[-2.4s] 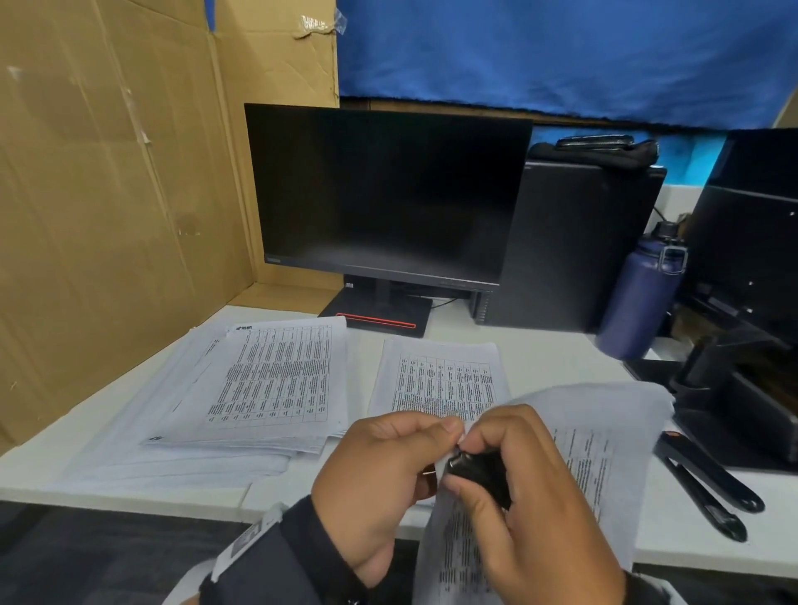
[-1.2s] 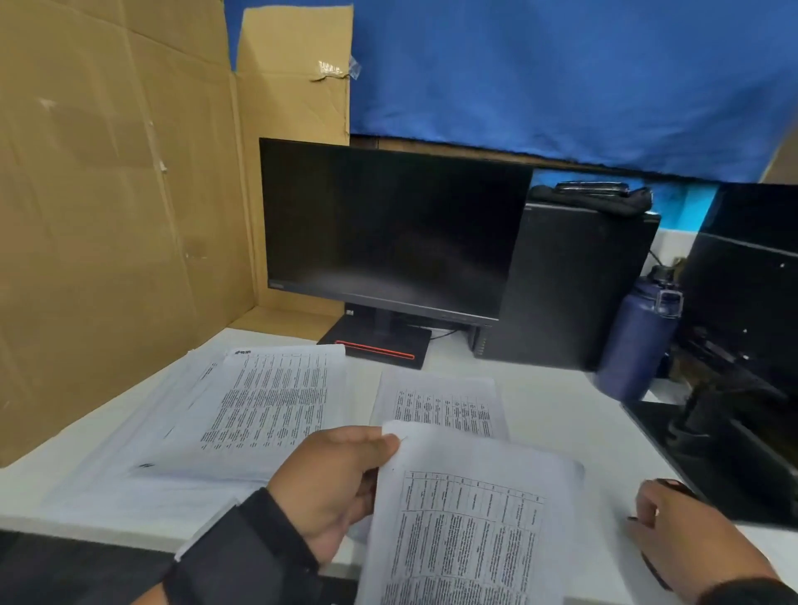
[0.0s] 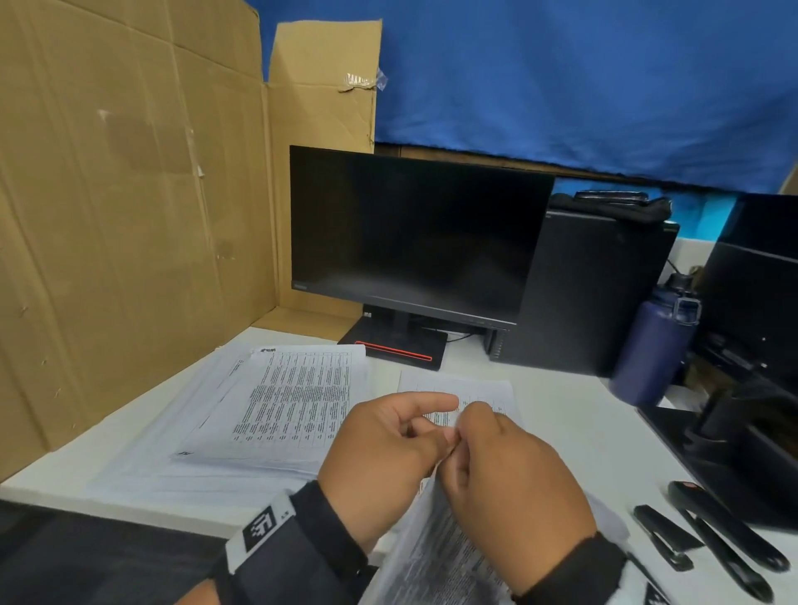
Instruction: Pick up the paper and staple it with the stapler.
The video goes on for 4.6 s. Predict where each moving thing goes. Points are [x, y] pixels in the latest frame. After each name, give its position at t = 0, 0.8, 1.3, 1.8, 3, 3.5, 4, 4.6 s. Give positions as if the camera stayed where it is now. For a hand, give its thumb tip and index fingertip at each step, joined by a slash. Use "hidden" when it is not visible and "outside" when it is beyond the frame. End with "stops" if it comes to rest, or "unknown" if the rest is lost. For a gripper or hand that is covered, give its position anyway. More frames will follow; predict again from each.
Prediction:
printed paper packet marked "Task List": [446, 561] [430, 579] [442, 589] [437, 592] [394, 493] [392, 464] [390, 435] [428, 478]
left hand: [452, 434]/[461, 402] [445, 424]/[448, 383] [451, 434]/[458, 392] [450, 446]/[464, 405] [338, 342]/[355, 328] unknown
right hand: [449, 477]/[463, 464] [454, 452]/[457, 461] [458, 435]/[471, 449] [464, 455]/[477, 481] [569, 506]/[571, 520] outside outside [500, 490]/[517, 441]

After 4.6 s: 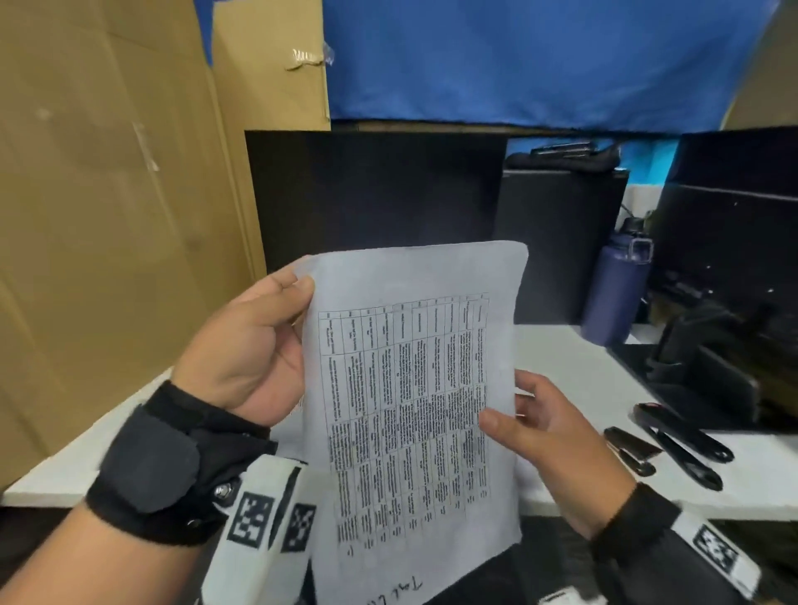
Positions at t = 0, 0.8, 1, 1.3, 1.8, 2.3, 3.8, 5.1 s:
printed paper packet marked "Task List": [409, 418] [466, 360] [468, 278] [472, 339] [471, 314] [455, 327] [421, 298] [451, 323]
left hand: [309, 288]/[342, 270] [379, 356]/[388, 345] [373, 291]/[371, 278] [381, 343]/[400, 339] [361, 285]/[385, 326] [367, 302]/[378, 334] [354, 261]/[360, 283] [383, 319]/[393, 308]
right hand: [472, 418]/[489, 379] [534, 350]/[525, 332] [544, 286]/[535, 273] [539, 345]/[531, 336] [516, 319]/[520, 304] [504, 342]/[505, 319] [469, 362]/[457, 331] [496, 339]/[490, 317]

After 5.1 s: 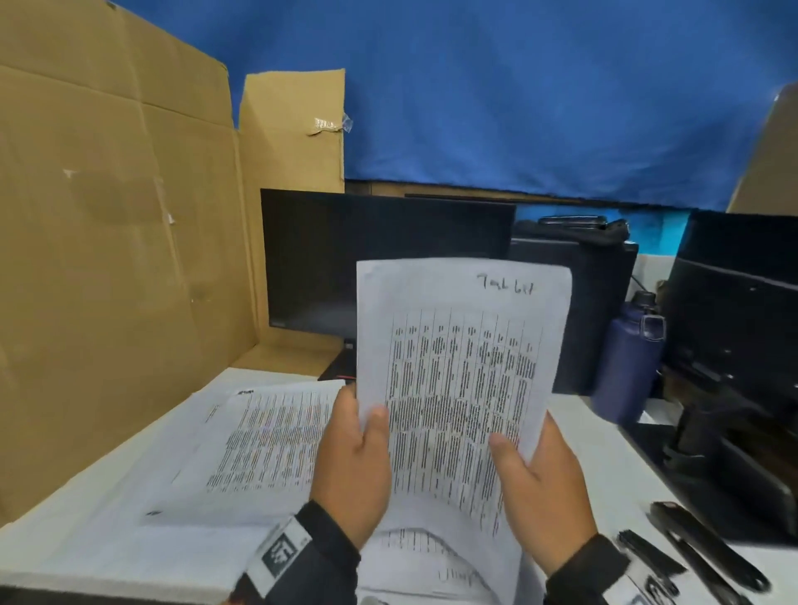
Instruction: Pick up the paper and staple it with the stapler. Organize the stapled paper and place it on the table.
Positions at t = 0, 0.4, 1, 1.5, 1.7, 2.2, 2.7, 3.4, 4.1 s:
printed paper packet marked "Task List": [449, 412] [460, 421] [456, 420] [464, 419] [459, 436] [448, 462] [450, 475] [432, 507] [514, 593]
black stapler with orange tab: [706, 549] [706, 549] [706, 549] [706, 549] [706, 549] [706, 549] [706, 549] [693, 536] [722, 457]
left hand: [377, 402]/[389, 390] [383, 448]/[391, 430] [397, 446]/[402, 452] [401, 441]/[411, 450] [378, 442]/[393, 432] [372, 423]/[384, 415] [376, 452]/[386, 443] [372, 454]/[381, 458] [454, 519]/[467, 522]
right hand: [497, 431]/[491, 410] [500, 445]/[501, 423] [480, 448]/[482, 439] [496, 428]/[497, 408] [489, 459]/[488, 431] [482, 511]/[475, 465] [512, 510]/[489, 472] [670, 533]/[707, 552] [779, 396]/[696, 407]

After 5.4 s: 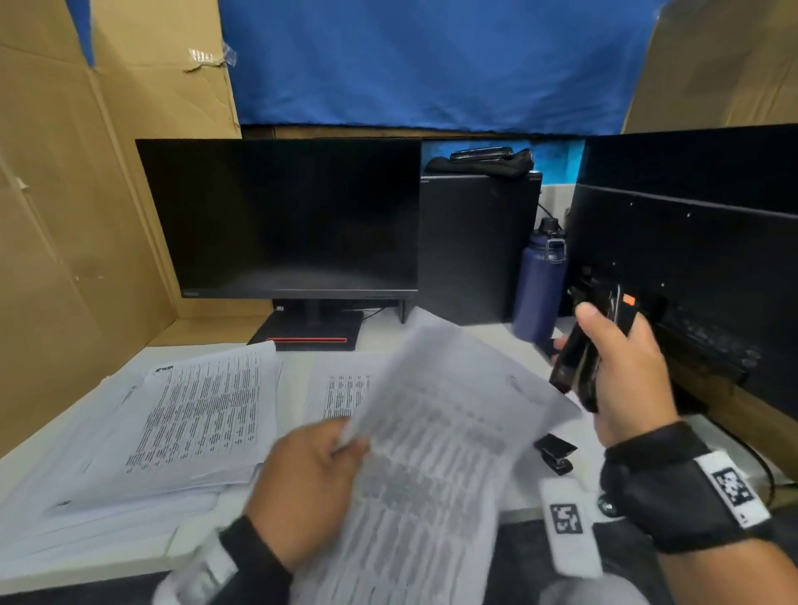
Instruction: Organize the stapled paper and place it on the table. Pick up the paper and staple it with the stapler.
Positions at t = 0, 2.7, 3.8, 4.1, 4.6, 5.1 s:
printed paper packet marked "Task List": [430, 480] [284, 401] stops
printed paper packet with black corner scribble: [190, 418] [198, 364] [354, 452] [360, 482] [338, 500] [348, 509]
small black staple remover: [555, 453] hidden hidden hidden hidden [525, 447]
black stapler with orange tab: [595, 349] [560, 460] stops
left hand: [365, 438]/[376, 452] [109, 362]/[125, 343] [238, 378]/[265, 373] [269, 392]/[285, 386] [261, 393]/[274, 391] [267, 410]/[281, 403]
right hand: [586, 301]/[581, 309] [414, 449]/[416, 417] [424, 378]/[413, 374] [431, 376]/[410, 371] [482, 445]/[485, 388] [534, 452]/[531, 445]

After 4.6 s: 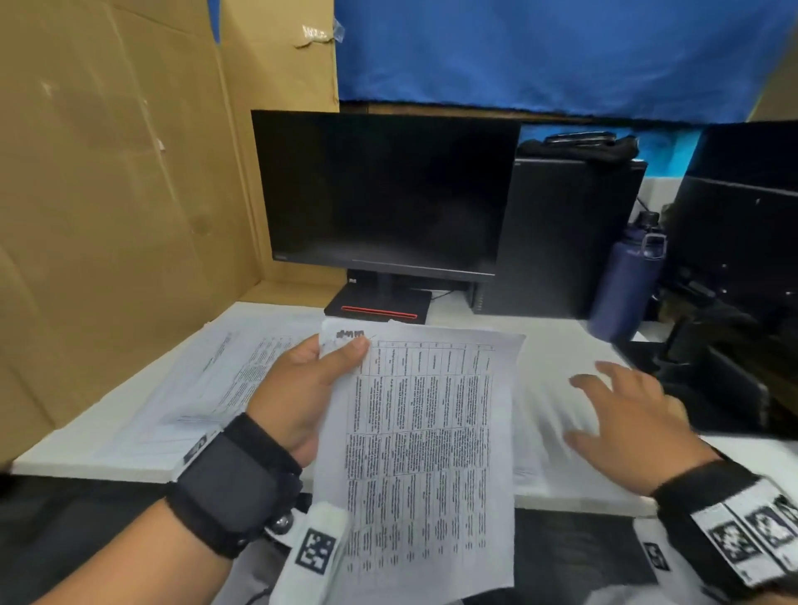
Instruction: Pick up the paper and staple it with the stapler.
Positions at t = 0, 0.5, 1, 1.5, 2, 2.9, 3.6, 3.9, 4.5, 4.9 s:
printed paper packet with black corner scribble: [418, 455] [424, 465] [444, 459] [453, 484] [455, 482] [459, 483] [458, 488] [457, 493] [451, 501] [461, 505]
small black staple remover: hidden [602, 441] [511, 383] [484, 401] [484, 406] [485, 404] [484, 408] [484, 414] [479, 418] [472, 414]
left hand: [363, 345]/[370, 346] [366, 362]/[374, 358] [401, 354]/[416, 361] [434, 367]/[457, 373] [438, 369]/[461, 376] [433, 370]/[457, 375] [433, 376]/[452, 381] [439, 384]/[459, 392] [448, 382]/[454, 396] [442, 389]/[464, 396]
right hand: [561, 429]/[567, 375] [611, 447]/[606, 441] [487, 400]/[482, 366] [452, 421]/[471, 377] [446, 424]/[465, 395] [449, 423]/[470, 396] [446, 426]/[468, 397] [448, 422]/[473, 394] [445, 426]/[469, 397] [443, 440]/[464, 408]

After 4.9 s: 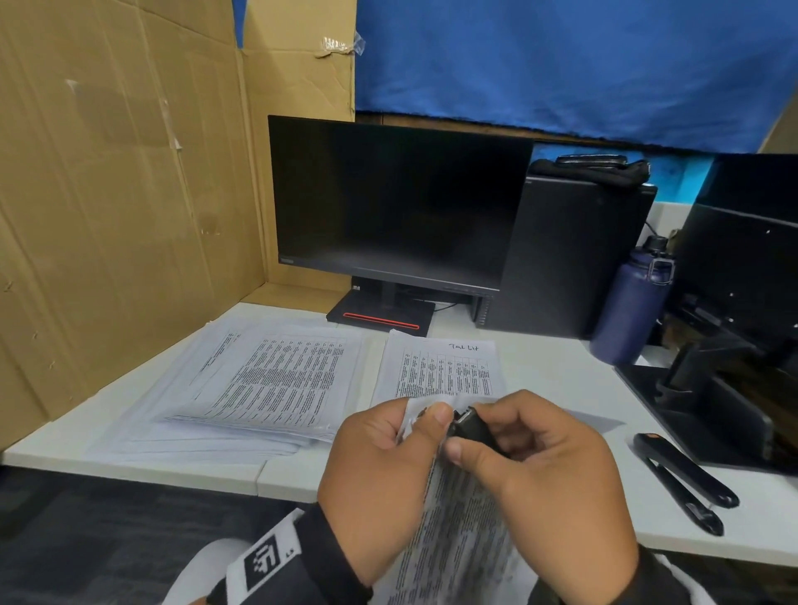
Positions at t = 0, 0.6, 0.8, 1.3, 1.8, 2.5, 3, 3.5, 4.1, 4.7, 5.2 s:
printed paper packet with black corner scribble: [459, 526] [449, 524] [445, 517] [445, 515] [446, 511] [448, 523] [446, 524] [447, 529] [463, 530] [448, 484] [461, 476]
small black staple remover: [474, 433] [484, 435] [483, 437] [480, 441] [478, 431] [461, 455] [476, 443] [469, 442] [464, 446] [613, 481] [611, 474]
left hand: [445, 405]/[467, 413] [443, 398]/[461, 405] [436, 391]/[454, 401] [442, 405]/[455, 409] [447, 402]/[457, 401] [435, 418]/[445, 420] [441, 404]/[447, 413] [443, 412]/[447, 411] [431, 416]/[435, 423] [393, 394]/[400, 403] [418, 393]/[424, 399]
right hand: [443, 457]/[466, 426] [446, 444]/[472, 416] [444, 446]/[472, 411] [454, 446]/[463, 431] [450, 441]/[470, 418] [454, 434]/[450, 427] [444, 448]/[454, 409] [451, 442]/[453, 417] [447, 447]/[450, 422] [599, 461]/[619, 468] [542, 394]/[546, 388]

